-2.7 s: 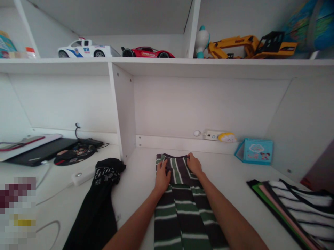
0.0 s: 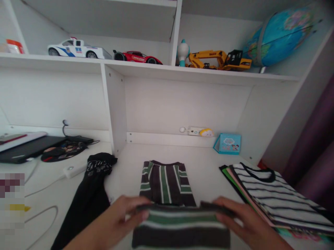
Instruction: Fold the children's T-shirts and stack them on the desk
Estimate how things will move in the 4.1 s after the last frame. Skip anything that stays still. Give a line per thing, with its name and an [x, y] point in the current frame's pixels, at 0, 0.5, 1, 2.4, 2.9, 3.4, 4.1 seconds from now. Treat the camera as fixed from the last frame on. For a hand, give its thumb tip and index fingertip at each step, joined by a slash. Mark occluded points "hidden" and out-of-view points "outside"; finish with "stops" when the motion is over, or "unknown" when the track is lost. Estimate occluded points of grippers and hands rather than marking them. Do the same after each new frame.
green and dark striped T-shirt: [172, 205] [167, 189] [167, 186] [171, 197] [166, 205] [172, 202] [176, 198]
left hand: [138, 217]/[145, 206] [150, 164]/[149, 168] [150, 165]/[148, 165] [146, 171]/[155, 167] [163, 214]/[151, 188] [165, 180]/[159, 165] [152, 200]/[152, 186]
right hand: [216, 216]/[208, 212] [179, 163]/[180, 162] [180, 163]/[181, 162] [190, 212]/[191, 210] [187, 223]/[181, 201] [190, 233]/[189, 207] [200, 200]/[200, 198]

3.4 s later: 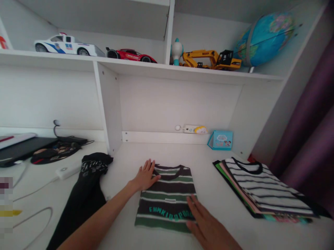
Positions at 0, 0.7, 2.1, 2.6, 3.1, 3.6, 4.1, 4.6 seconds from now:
green and dark striped T-shirt: [167, 196] [172, 191] [287, 172] [279, 183] [258, 185] stops
black T-shirt with white lettering: [83, 198] [83, 198] [83, 198] [83, 198] [87, 199] [161, 208] [167, 211] [176, 204]
left hand: [161, 176]/[155, 162] [148, 195]/[148, 182] [251, 177]/[239, 155] [244, 204]/[230, 184] [97, 184]/[95, 176] outside/[170, 223] [148, 177]/[151, 168] [153, 162]/[152, 162]
right hand: [185, 223]/[184, 200] [194, 193]/[194, 191] [285, 162]/[279, 159] [235, 162]/[234, 155] [225, 164]/[225, 157] [165, 194]/[162, 183] [173, 179]/[172, 174] [188, 150]/[186, 152]

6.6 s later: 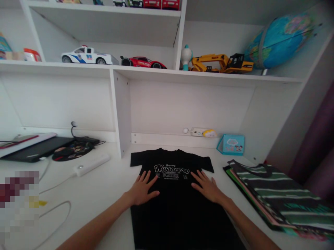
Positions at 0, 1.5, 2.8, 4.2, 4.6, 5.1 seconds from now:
black T-shirt with white lettering: [176, 196] [174, 194] [167, 204] [168, 184] [202, 134] [185, 192]
left hand: [159, 191]/[157, 176] [143, 192]/[146, 187] [174, 194]/[185, 184] [149, 128]/[150, 126] [146, 129]/[147, 127] [154, 175]/[159, 177]

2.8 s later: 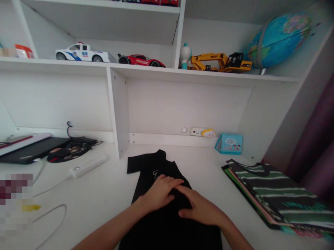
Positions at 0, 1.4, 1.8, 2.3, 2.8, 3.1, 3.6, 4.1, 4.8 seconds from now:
black T-shirt with white lettering: [166, 207] [167, 186] [202, 135] [185, 194] [181, 193] [178, 200] [173, 186] stops
left hand: [173, 196]/[184, 185] [147, 129]/[148, 127] [145, 130]/[145, 127] [153, 176]/[158, 178] [148, 216]/[158, 211] [160, 190]/[163, 189] [169, 188]/[166, 174] [146, 159]/[139, 153] [150, 162]/[143, 155]

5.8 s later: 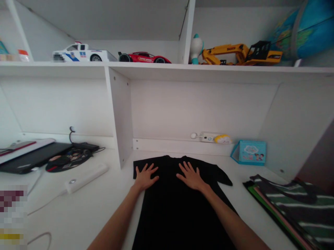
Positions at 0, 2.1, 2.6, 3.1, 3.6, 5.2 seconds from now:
black T-shirt with white lettering: [178, 203] [204, 224] [205, 228] [205, 228] [193, 213] [181, 222]
left hand: [159, 177]/[159, 168] [177, 152]/[176, 152] [179, 170]/[176, 163] [178, 179]/[175, 169] [177, 181]/[178, 174] [170, 175]/[168, 166]

